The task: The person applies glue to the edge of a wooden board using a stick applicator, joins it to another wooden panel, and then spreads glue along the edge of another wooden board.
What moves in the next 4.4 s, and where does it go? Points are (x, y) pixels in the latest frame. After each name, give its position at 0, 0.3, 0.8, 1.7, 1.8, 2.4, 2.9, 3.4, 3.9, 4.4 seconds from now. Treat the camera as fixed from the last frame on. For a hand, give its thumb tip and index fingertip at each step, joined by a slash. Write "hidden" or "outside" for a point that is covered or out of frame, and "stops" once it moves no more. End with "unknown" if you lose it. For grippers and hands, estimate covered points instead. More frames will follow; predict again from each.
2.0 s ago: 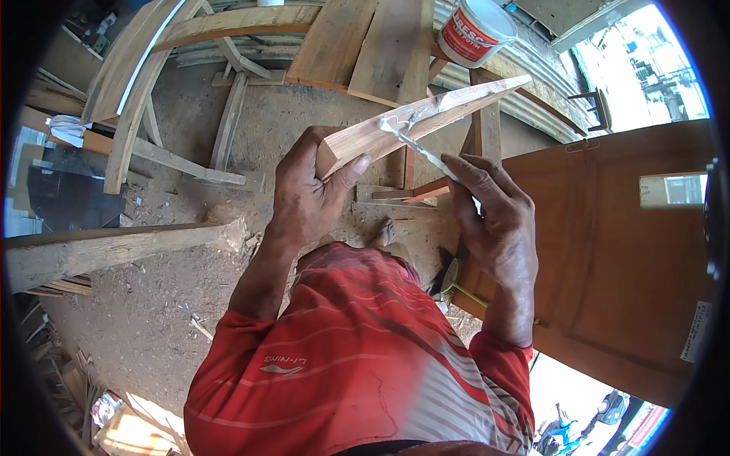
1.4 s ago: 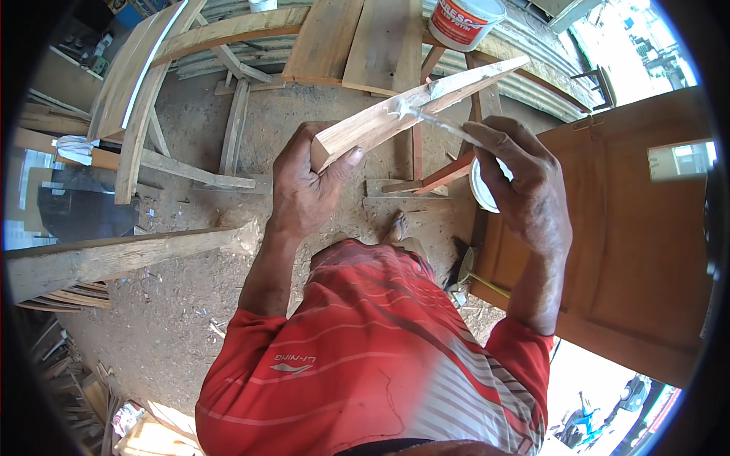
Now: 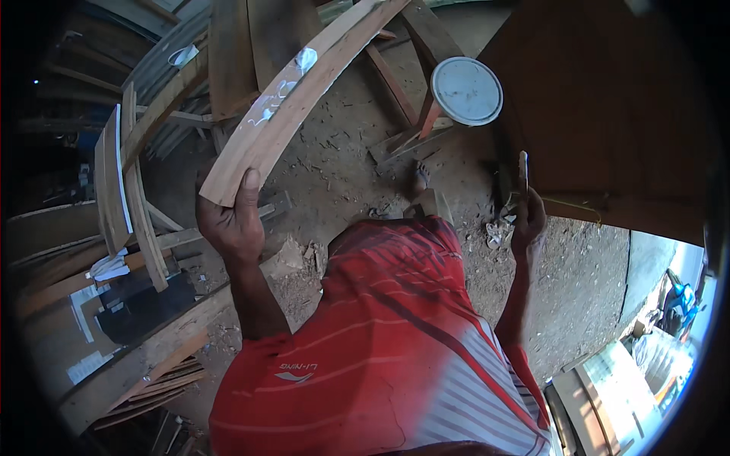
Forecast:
long wooden board: (306, 78) (309, 69) (298, 77) (278, 94) stops
flat glue applicator stick: (524, 177) (371, 74) (329, 100) (288, 158) (285, 136) (308, 99) (288, 175) (291, 157) (288, 188) (267, 207)
left hand: (230, 177)/(212, 168) (270, 183)/(251, 173) unknown
right hand: (523, 207)/(522, 200) (423, 117)/(405, 88) (379, 118)/(355, 94) (349, 171)/(304, 153) (352, 168)/(305, 148) (369, 121)/(337, 96) (348, 198)/(294, 187) (356, 185)/(302, 168) (349, 199)/(296, 179) (329, 206)/(277, 192)

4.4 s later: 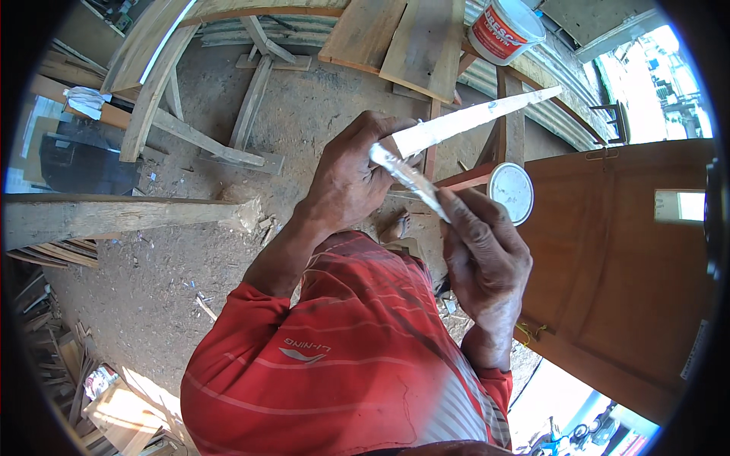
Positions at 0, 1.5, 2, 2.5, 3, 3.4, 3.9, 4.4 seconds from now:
flat glue applicator stick: (413, 182) (511, 133) (486, 132) (525, 111) (526, 114) (499, 118) (507, 124) (528, 106)
left hand: (412, 159)/(404, 128) (399, 151)/(391, 118) (394, 151)/(386, 122) stops
right hand: (457, 220)/(453, 185) (516, 177)/(521, 153) (511, 165)/(506, 149) (533, 142)/(530, 132) (537, 140)/(536, 126) (516, 158)/(517, 139) (522, 159)/(522, 143) (539, 143)/(537, 130)

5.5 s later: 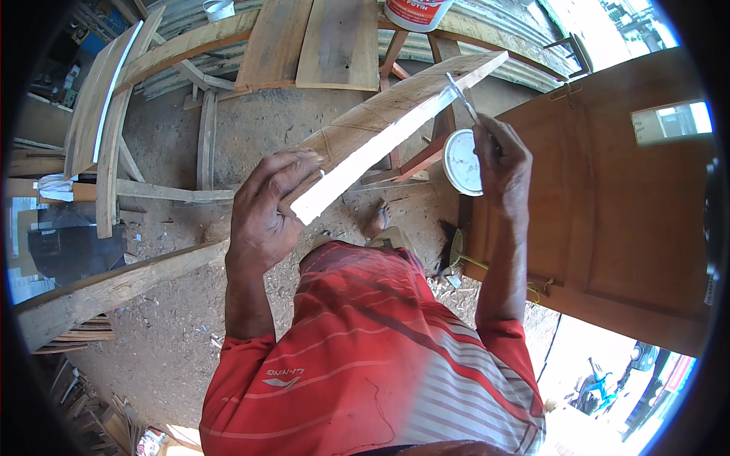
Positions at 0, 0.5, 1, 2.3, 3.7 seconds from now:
flat glue applicator stick: (463, 100) (445, 124) (453, 113) (459, 112) (462, 94)
right hand: (476, 132)/(476, 119) (456, 161)/(458, 136) (468, 152)/(468, 133) (467, 158)/(472, 129) (479, 121)/(477, 102)

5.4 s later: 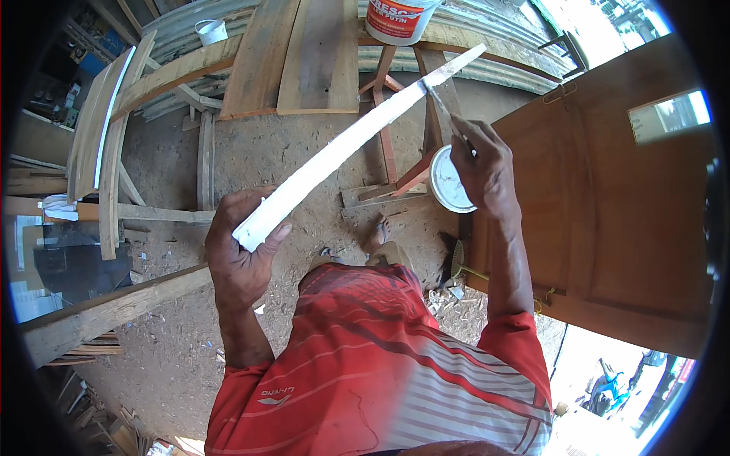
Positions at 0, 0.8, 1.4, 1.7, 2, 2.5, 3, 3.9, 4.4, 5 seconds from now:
long wooden board: (367, 125) (351, 128) (350, 135) (351, 135) (349, 136) (341, 136) (332, 133) (339, 140) (338, 139) (333, 139)
flat glue applicator stick: (441, 104) (418, 135) (402, 134) (330, 231) (374, 159) (344, 155) (349, 143) (305, 229) (331, 217) (328, 215)
left hand: (288, 227)/(267, 196) (283, 223)/(260, 194) (290, 220)/(268, 189) (296, 222)/(274, 189) (291, 219)/(272, 187) (287, 216)/(268, 180) (284, 212)/(261, 175) (290, 213)/(273, 182) stops
right hand: (461, 140)/(455, 117) (441, 170)/(431, 137) (422, 186)/(413, 147) (377, 242)/(357, 203) (395, 208)/(391, 173) (379, 210)/(361, 172) (383, 201)/(365, 164) (347, 277)/(323, 244) (359, 264)/(344, 229) (361, 263)/(348, 231)

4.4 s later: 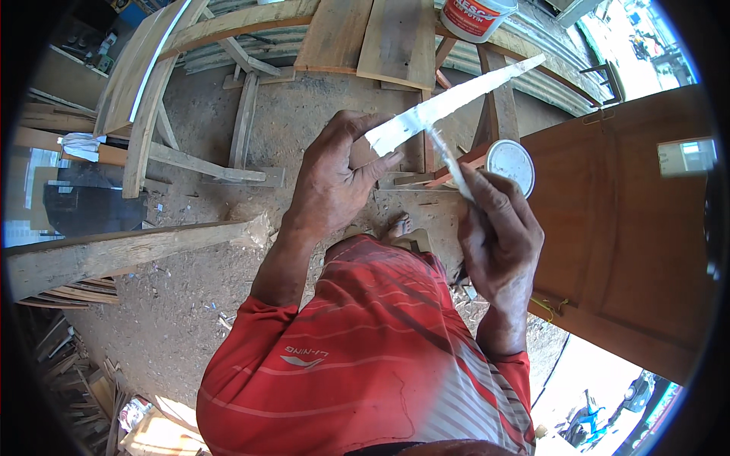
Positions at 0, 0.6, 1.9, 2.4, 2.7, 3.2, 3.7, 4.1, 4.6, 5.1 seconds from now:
long wooden board: (456, 98) (452, 96) (452, 93) (450, 87) (448, 83) (447, 86) (445, 86) (436, 80) (435, 83) (443, 85)
flat glue applicator stick: (448, 160) (444, 157) (471, 97) (415, 148) (439, 111) (493, 77) (518, 75) (486, 86) (477, 89) (503, 78)
left hand: (392, 154)/(384, 119) (393, 156)/(383, 121) (391, 155)/(379, 121) (386, 151)/(375, 117) (370, 149)/(360, 118) (360, 157)/(346, 120) (352, 152)/(324, 125) (337, 142)/(313, 115) (342, 148)/(318, 119) (346, 154)/(321, 125)
right hand: (461, 209)/(464, 170) (464, 208)/(463, 175) (489, 149)/(487, 120) (451, 196)/(440, 156) (471, 166)/(463, 122) (512, 121)/(510, 93) (526, 109)/(525, 85) (507, 119)/(504, 95) (494, 131)/(491, 99) (523, 114)/(519, 93)

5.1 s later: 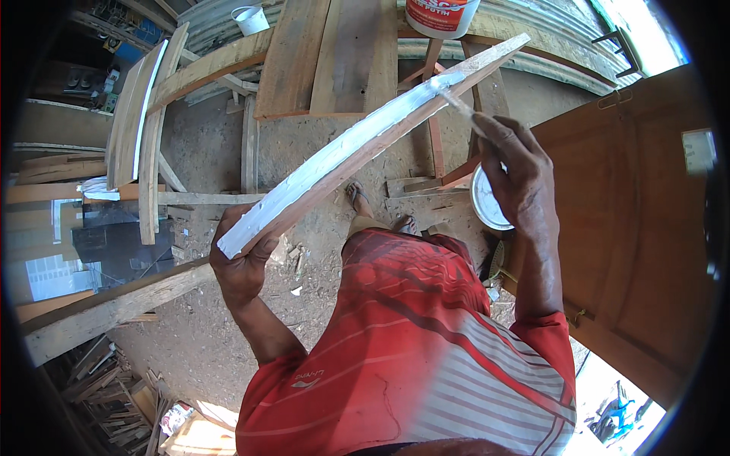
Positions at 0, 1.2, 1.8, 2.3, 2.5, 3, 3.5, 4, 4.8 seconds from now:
flat glue applicator stick: (456, 103) hidden hidden outside outside (486, 83) (485, 100) (494, 73) (496, 106)
left hand: (278, 237)/(254, 210) (265, 229)/(254, 209) (274, 240)/(253, 207) (275, 246)/(256, 215) (273, 245)/(255, 217) (274, 251)/(263, 230) (278, 249)/(257, 222) stops
right hand: (489, 145)/(480, 119) outside outside outside (530, 8)/(517, 9) (515, 113)/(505, 95) (517, 120)/(509, 101) (521, 108)/(513, 91) (526, 127)/(514, 101)

